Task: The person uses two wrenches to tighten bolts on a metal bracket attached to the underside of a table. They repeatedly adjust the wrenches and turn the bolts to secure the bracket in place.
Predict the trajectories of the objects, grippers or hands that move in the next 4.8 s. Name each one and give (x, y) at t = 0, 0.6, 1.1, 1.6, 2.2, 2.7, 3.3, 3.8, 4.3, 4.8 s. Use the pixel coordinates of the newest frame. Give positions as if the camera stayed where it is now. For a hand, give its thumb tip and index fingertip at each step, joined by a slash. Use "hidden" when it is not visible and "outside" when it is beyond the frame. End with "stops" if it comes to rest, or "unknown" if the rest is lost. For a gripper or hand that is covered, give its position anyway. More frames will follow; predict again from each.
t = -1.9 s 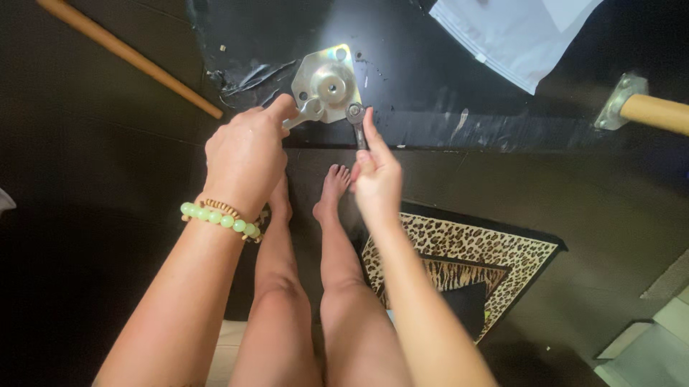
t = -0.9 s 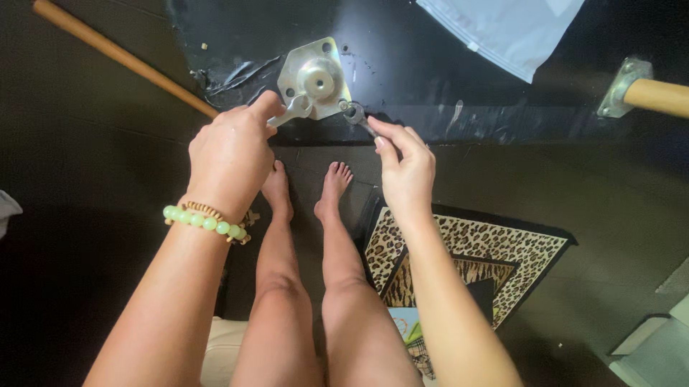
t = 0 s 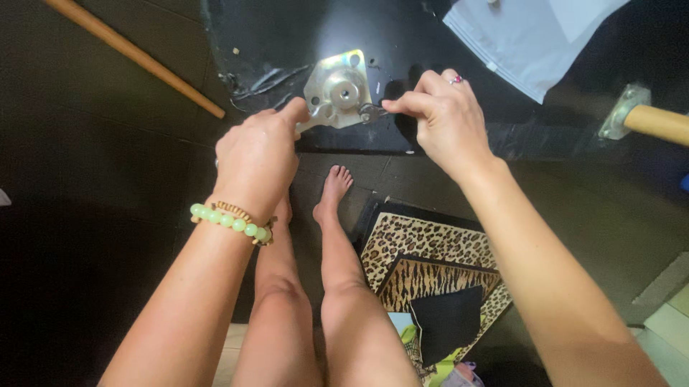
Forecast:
small dark open-end wrench: (388, 110) (389, 120) (391, 129) (371, 112) (367, 116) (394, 142) (378, 125) (369, 115) hidden hidden
right hand: (412, 105)/(390, 108) (375, 88)/(386, 87) (396, 140)/(400, 133) (385, 131)/(387, 118) (386, 125)/(388, 127) (390, 153)/(393, 131) (383, 134)/(382, 124) (382, 116)/(385, 114) (371, 124)/(376, 109) (367, 125)/(370, 115)

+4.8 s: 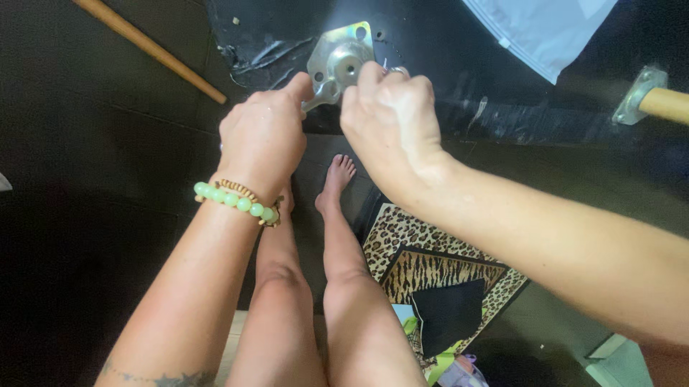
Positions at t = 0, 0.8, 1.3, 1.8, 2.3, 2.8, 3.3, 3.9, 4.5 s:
small dark open-end wrench: hidden (394, 93) (368, 95) (387, 129) (379, 122) (389, 115) (387, 82) (400, 145) (396, 111)
left hand: (293, 115)/(304, 94) (291, 114)/(301, 91) (280, 117)/(298, 87) (286, 123)/(299, 95) (288, 124)/(302, 98) (291, 124)/(302, 101) (295, 121)/(302, 102) (293, 119)/(301, 97) (289, 117)/(304, 94)
right hand: (375, 114)/(379, 103) (414, 107)/(410, 86) (397, 111)/(388, 98) (388, 140)/(387, 118) (382, 134)/(382, 113) (397, 123)/(389, 106) (412, 70)/(400, 75) (410, 148)/(409, 129) (400, 124)/(395, 104)

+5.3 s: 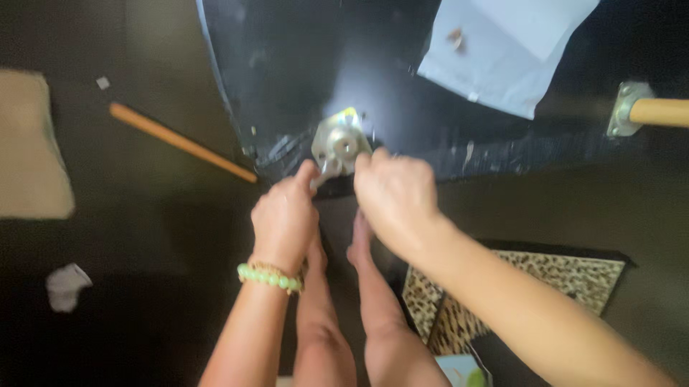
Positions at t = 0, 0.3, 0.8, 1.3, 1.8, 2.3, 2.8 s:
large silver combination wrench: (319, 181) (315, 182) (305, 185) (308, 124) (314, 126) (320, 122) (320, 122)
small dark open-end wrench: hidden hidden (432, 153) (414, 125) (409, 126) (422, 131) (422, 131)
left hand: (306, 193)/(313, 177) (306, 198)/(311, 179) (303, 188)/(298, 178) (306, 132)/(306, 116) (309, 128)/(309, 105) (306, 219)/(305, 217) (309, 227)/(306, 218)
right hand: (373, 182)/(374, 172) (373, 188)/(372, 180) (425, 159)/(423, 145) (415, 145)/(417, 123) (411, 142)/(413, 120) (442, 138)/(462, 110) (649, 155)/outside

